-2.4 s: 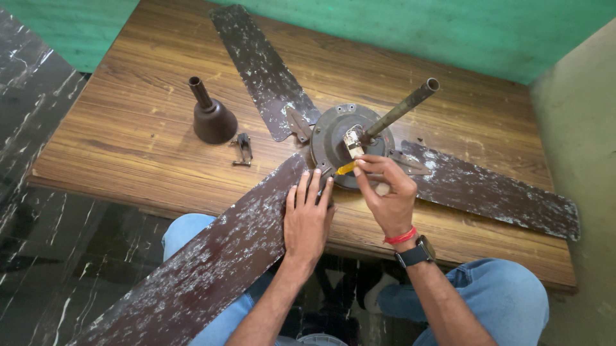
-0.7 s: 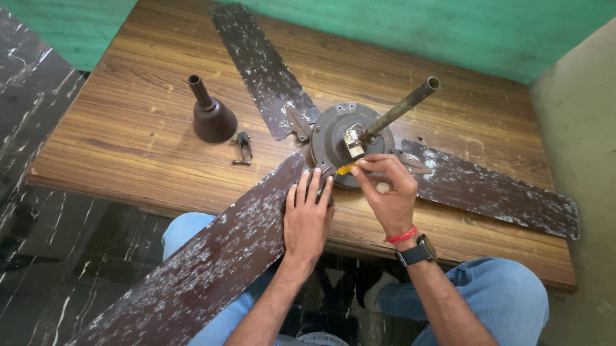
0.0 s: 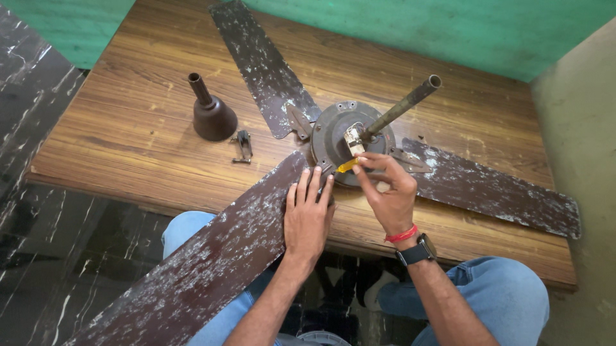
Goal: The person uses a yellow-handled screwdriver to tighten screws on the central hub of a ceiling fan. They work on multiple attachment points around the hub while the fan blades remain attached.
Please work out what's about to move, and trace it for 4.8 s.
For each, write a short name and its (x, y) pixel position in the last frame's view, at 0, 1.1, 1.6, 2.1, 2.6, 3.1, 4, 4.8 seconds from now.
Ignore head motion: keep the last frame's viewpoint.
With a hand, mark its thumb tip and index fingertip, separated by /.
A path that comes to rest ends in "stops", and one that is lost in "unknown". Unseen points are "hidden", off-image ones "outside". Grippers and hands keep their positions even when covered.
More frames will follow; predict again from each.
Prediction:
yellow-handled screwdriver: (347, 165) (347, 168) (373, 179) (393, 187) (411, 195) (398, 189) (373, 179) (389, 174)
right hand: (357, 168)/(360, 160) (355, 168)/(356, 156) (435, 168)/(419, 171) (379, 207)/(388, 201) (394, 192)/(391, 186) (406, 196)/(401, 187) (354, 182)/(349, 180) (374, 174)/(370, 170)

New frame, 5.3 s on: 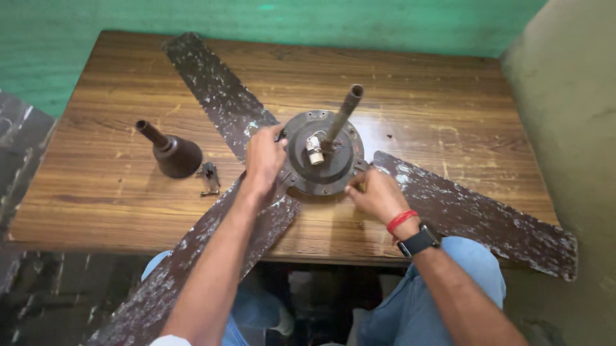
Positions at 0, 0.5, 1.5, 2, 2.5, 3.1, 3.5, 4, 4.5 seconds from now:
paint-flecked brown fan blade: (183, 272) (183, 272) (186, 265) (186, 263) (198, 266) (202, 267) (205, 269) (206, 269) (200, 269)
left hand: (283, 141)/(283, 126) (287, 137)/(280, 122) (309, 173)/(282, 145) (323, 218)/(287, 153) (308, 225)/(289, 155) (311, 224)/(289, 154) (312, 223)/(289, 154) (310, 227)/(283, 161) (305, 224)/(281, 161)

